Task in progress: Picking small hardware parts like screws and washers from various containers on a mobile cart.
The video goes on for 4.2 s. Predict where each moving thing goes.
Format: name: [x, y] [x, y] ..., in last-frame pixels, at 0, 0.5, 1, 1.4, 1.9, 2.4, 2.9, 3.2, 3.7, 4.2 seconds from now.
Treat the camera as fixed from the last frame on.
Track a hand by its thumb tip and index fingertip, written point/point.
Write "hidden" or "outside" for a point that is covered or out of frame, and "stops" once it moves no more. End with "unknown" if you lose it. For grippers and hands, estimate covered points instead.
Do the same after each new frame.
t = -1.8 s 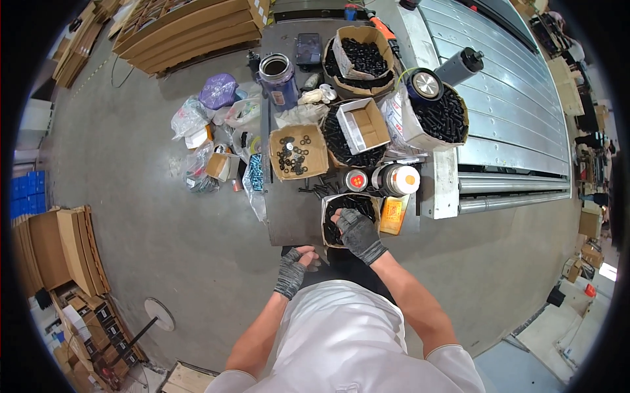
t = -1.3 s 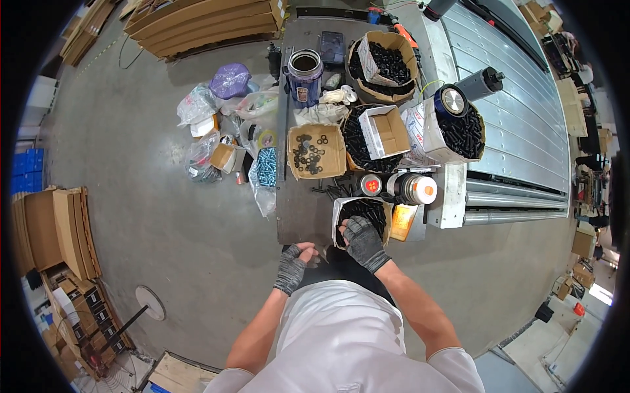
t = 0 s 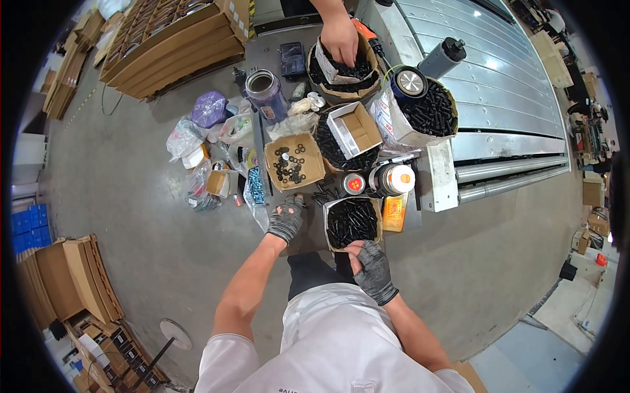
left hand: [296, 211]/[298, 196] [301, 215]/[298, 205] [300, 235]/[299, 227] [277, 225]/[280, 219] [253, 230]/[257, 225] [255, 223]/[258, 217] [254, 211]/[258, 205] [252, 200]/[257, 195] [252, 189]/[258, 183] [256, 186]/[261, 181]
right hand: [353, 257]/[349, 250] [333, 261]/[329, 253] [298, 233]/[300, 225] [282, 221]/[286, 218] [297, 179]/[301, 161] [305, 170]/[305, 166] [309, 158]/[299, 157] [303, 162]/[288, 163] [303, 176]/[287, 160] [299, 177]/[288, 162]

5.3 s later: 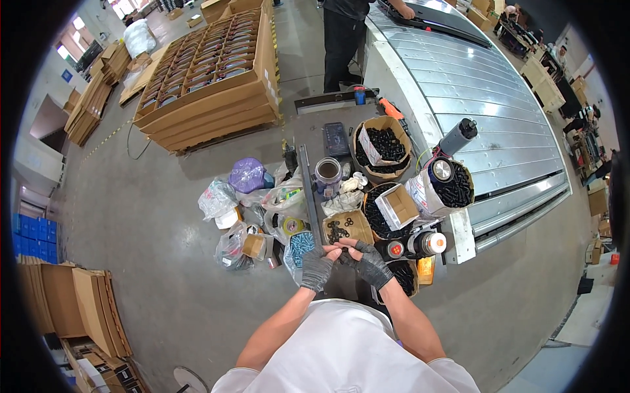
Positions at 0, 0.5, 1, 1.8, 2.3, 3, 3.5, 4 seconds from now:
black bolt: [342, 249] [340, 249] [341, 247] [339, 250] [341, 248] [328, 250] [317, 256] hidden
left hand: [338, 251]/[337, 250] [336, 249]/[336, 248] [335, 249]/[335, 248] [333, 247]/[336, 250] [335, 247]/[338, 249] [318, 246]/[327, 244] [308, 253]/[315, 251] [300, 263]/[306, 262]
right hand: [350, 251]/[342, 244] [350, 249]/[344, 244] [351, 246]/[347, 242] [349, 249]/[343, 245] [352, 243]/[343, 243] [362, 244]/[346, 245] [356, 240]/[352, 233] [337, 245]/[331, 233]

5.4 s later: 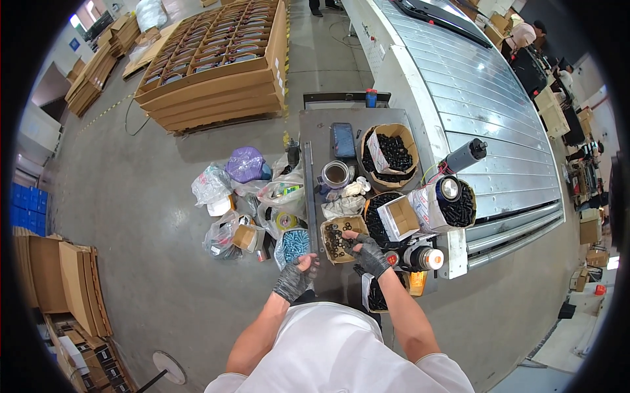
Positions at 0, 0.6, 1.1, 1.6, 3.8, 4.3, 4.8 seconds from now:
black bolt: [315, 261] [309, 263] [309, 266] [311, 261] [330, 254] stops
left hand: [307, 259]/[314, 257] [301, 260]/[307, 259] [301, 263]/[307, 261] [303, 259]/[310, 258] [324, 254]/[324, 249] stops
right hand: [355, 246]/[346, 234] [346, 239]/[340, 230] [339, 237]/[340, 229] [351, 242]/[345, 236] [345, 258]/[338, 245] [342, 259]/[338, 246] [339, 260]/[337, 250]

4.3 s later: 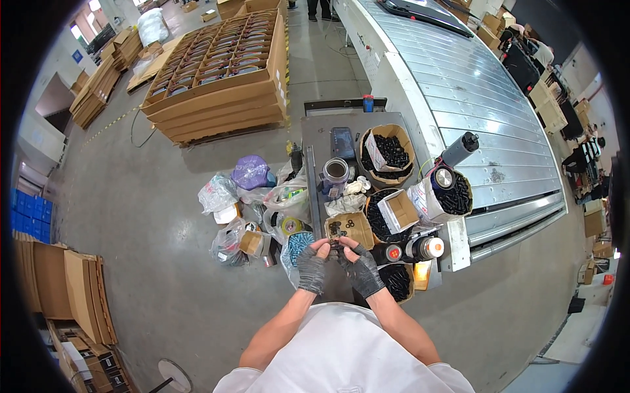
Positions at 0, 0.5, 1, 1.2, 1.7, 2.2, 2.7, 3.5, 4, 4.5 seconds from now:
black bolt: [335, 245] [335, 246] [336, 245] [337, 246] [344, 248] [349, 252] [366, 289] hidden hidden hidden
left hand: [327, 245]/[328, 241] [327, 245]/[328, 240] [326, 244]/[330, 239] [326, 243]/[332, 239] [335, 247]/[338, 241] [340, 250]/[346, 246] [365, 296]/[369, 287] [393, 318]/[395, 311] [392, 315]/[396, 310] [377, 288]/[379, 280]
right hand: [345, 251]/[341, 239] [342, 252]/[340, 243] [353, 246]/[348, 242] [349, 248]/[346, 245] [350, 250]/[350, 246] [357, 254]/[357, 250] [372, 290]/[373, 288] [403, 310]/[387, 313] [400, 312]/[387, 318] [410, 308]/[396, 314]

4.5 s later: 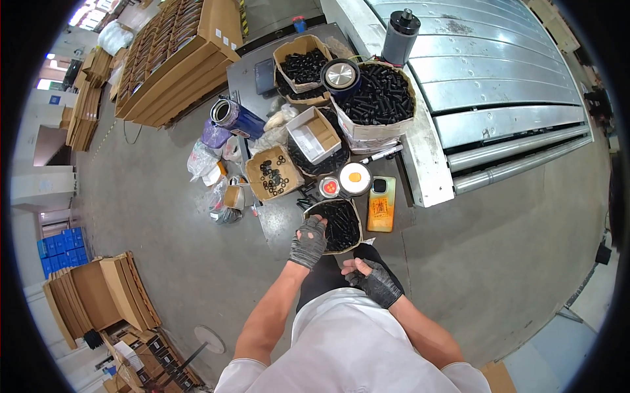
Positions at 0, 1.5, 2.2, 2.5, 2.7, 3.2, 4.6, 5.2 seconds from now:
left hand: [322, 231]/[325, 222] [306, 216]/[307, 206] [300, 225]/[302, 217] [288, 229]/[287, 225] [273, 237]/[274, 234] [263, 240]/[264, 238] [245, 192]/[248, 187] [252, 190]/[253, 185]
right hand: [359, 259]/[346, 265] [337, 271]/[329, 268] [314, 258]/[308, 243] [303, 232]/[300, 226] [287, 192]/[286, 188] [284, 179]/[295, 164] [272, 183]/[272, 176] [267, 184]/[269, 183]

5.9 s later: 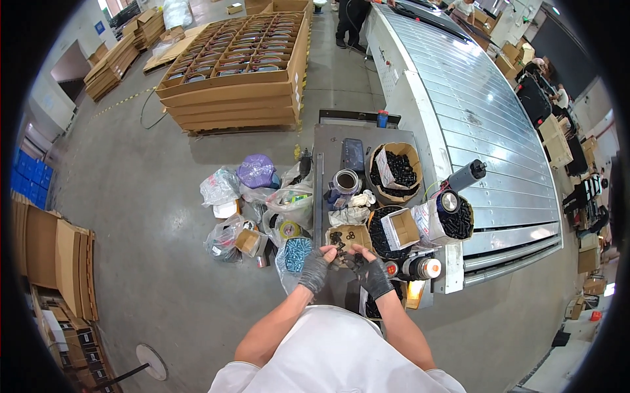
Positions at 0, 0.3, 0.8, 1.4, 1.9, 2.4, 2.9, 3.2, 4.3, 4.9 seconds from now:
left hand: [334, 251]/[335, 248] [334, 256]/[338, 255] [337, 258]/[340, 257] [340, 257]/[343, 258] [340, 256]/[344, 258] [341, 256]/[345, 258] [341, 257]/[346, 258] [337, 254]/[342, 255] stops

